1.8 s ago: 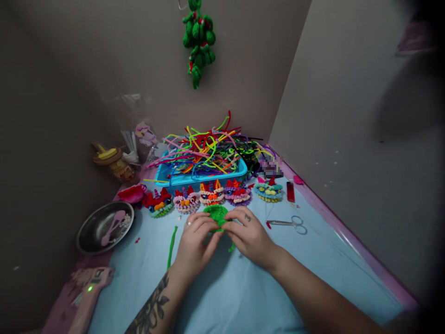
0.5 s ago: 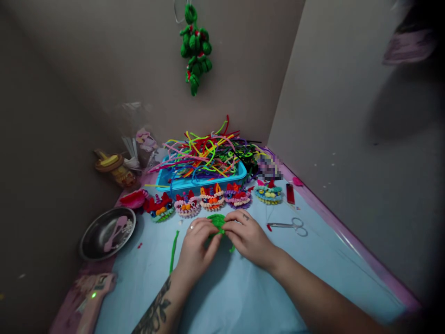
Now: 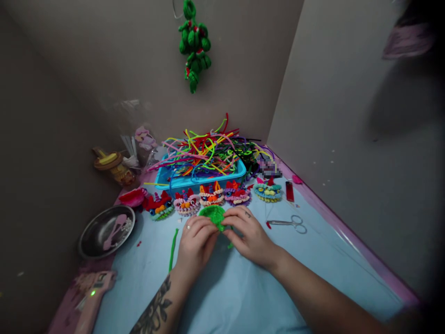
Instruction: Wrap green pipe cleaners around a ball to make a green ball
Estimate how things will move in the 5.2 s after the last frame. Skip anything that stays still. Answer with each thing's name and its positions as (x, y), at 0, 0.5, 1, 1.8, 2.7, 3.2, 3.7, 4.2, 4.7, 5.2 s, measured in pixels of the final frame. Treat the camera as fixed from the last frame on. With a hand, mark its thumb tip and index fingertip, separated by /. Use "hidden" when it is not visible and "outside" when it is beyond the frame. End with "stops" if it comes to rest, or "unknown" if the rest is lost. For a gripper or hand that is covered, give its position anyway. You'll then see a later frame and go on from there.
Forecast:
left hand: (216, 232)/(219, 232) (214, 238)/(221, 236) (214, 231)/(221, 229) (218, 234)/(221, 236) (220, 238)/(223, 242) (219, 237)/(222, 241) (217, 242)/(223, 243) (215, 236)/(220, 239) (219, 238)/(224, 243) (217, 236)/(221, 243)
right hand: (227, 229)/(222, 226) (222, 230)/(225, 236) (223, 225)/(227, 232) (227, 233)/(223, 234) (230, 238)/(226, 241) (229, 236)/(226, 238) (229, 236)/(227, 237) (229, 234)/(225, 233) (234, 240)/(229, 242) (232, 237)/(228, 240)

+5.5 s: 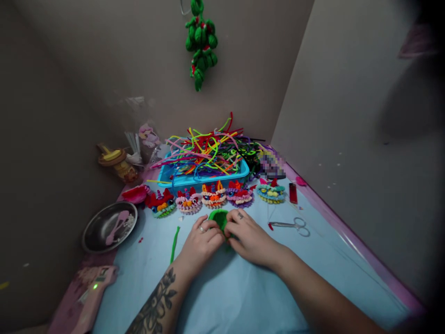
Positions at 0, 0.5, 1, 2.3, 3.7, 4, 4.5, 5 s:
green pipe cleaner ball: (219, 221) (219, 221) (218, 221) (219, 234) (218, 226) (206, 201) (199, 181) (203, 186)
left hand: (221, 237)/(224, 242) (220, 235)/(223, 241) (220, 236)/(222, 233) (222, 237)/(216, 230) (212, 229)/(212, 234) (199, 200)/(195, 206) (190, 177)/(192, 181) (197, 180)/(197, 180)
right hand: (233, 237)/(228, 239) (231, 236)/(228, 240) (228, 232)/(225, 232) (227, 232)/(227, 238) (234, 214)/(229, 213) (220, 189)/(211, 183) (201, 172)/(201, 167) (205, 174)/(208, 173)

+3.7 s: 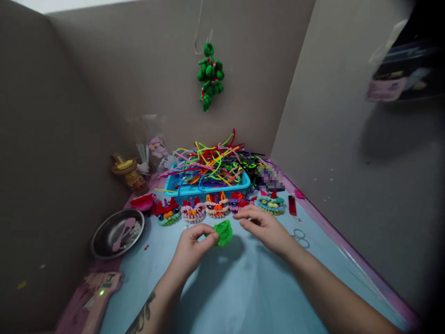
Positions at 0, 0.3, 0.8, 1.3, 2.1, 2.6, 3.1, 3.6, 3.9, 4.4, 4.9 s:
green pipe cleaner ball: (223, 233) (215, 208) (207, 191) (210, 196) (208, 197) (203, 185) (203, 187) (206, 191) stops
left hand: (218, 236)/(217, 241) (208, 207)/(204, 213) (200, 187)/(200, 191) (205, 190)/(204, 190) (201, 188)/(199, 184) (210, 187)/(201, 173) (212, 194)/(203, 172) (210, 197)/(209, 178) (209, 196)/(208, 183) (205, 197)/(204, 182) (208, 198)/(205, 181)
right hand: (238, 222)/(233, 221) (227, 198)/(219, 192) (210, 183)/(209, 178) (213, 185)/(214, 183) (212, 189)/(216, 184) (209, 182)/(213, 178) (206, 185)/(213, 183) (211, 191)/(218, 188) (212, 190)/(215, 183) (210, 189)/(208, 183) (208, 189)/(208, 183)

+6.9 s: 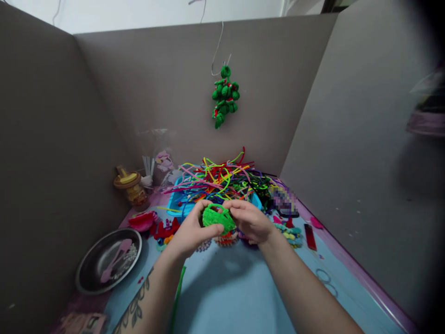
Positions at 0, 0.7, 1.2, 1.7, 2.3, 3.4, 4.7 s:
green pipe cleaner ball: (218, 220) (215, 216) (211, 213) (213, 216) (213, 221) (210, 215) (219, 218)
left hand: (224, 227)/(214, 209) (226, 223)/(213, 206) (221, 218)/(208, 209) (219, 214)/(216, 213) (217, 215)/(215, 213) (211, 213)/(211, 205) (212, 209)/(209, 214)
right hand: (230, 211)/(223, 213) (222, 212)/(228, 215) (227, 208)/(222, 208) (228, 208)/(220, 207) (225, 212)/(218, 212) (219, 215)/(217, 207) (220, 213)/(232, 205)

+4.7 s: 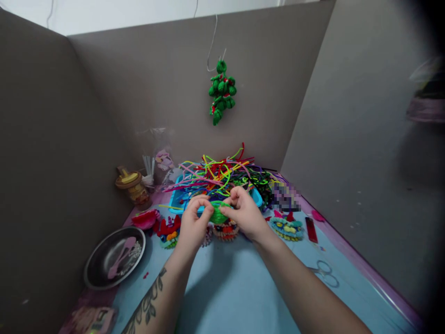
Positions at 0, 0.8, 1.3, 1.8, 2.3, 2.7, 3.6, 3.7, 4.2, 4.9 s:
green pipe cleaner ball: (219, 214) (217, 218) (217, 217) (218, 217) (228, 213) (224, 223) (226, 218) (227, 218) (212, 204) (227, 219)
left hand: (212, 206)/(210, 210) (221, 223)/(217, 207) (216, 226)/(207, 212) (222, 224)/(217, 214) (210, 211)/(216, 204) (215, 215)/(220, 207) (217, 211)/(215, 220) (218, 210)/(216, 219) (205, 202)/(211, 195) (221, 213)/(220, 221)
right hand: (220, 209)/(232, 201) (224, 210)/(223, 210) (229, 204)/(224, 202) (221, 214)/(222, 212) (239, 205)/(237, 204) (230, 213)/(232, 213) (231, 201)/(226, 202) (234, 201)/(230, 200) (235, 195)/(231, 190) (229, 210)/(221, 202)

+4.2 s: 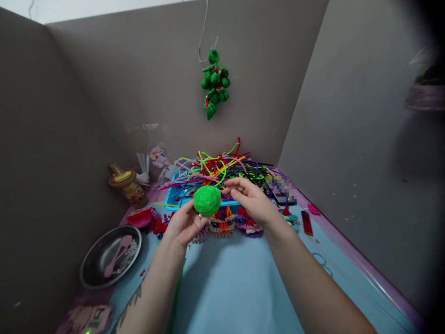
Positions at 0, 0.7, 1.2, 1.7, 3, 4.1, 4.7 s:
green pipe cleaner ball: (207, 200) (221, 216) (220, 217) (220, 214) (220, 214) (217, 217) (220, 219)
left hand: (199, 199)/(206, 192) (215, 210)/(214, 218) (214, 211)/(216, 217) (215, 211)/(217, 214) (218, 218)/(219, 220) (215, 214)/(216, 214) (216, 217)/(215, 217)
right hand: (229, 191)/(225, 186) (223, 206)/(215, 198) (223, 206)/(219, 207) (225, 206)/(222, 206) (228, 211)/(226, 206) (222, 207)/(218, 210) (223, 209)/(224, 217)

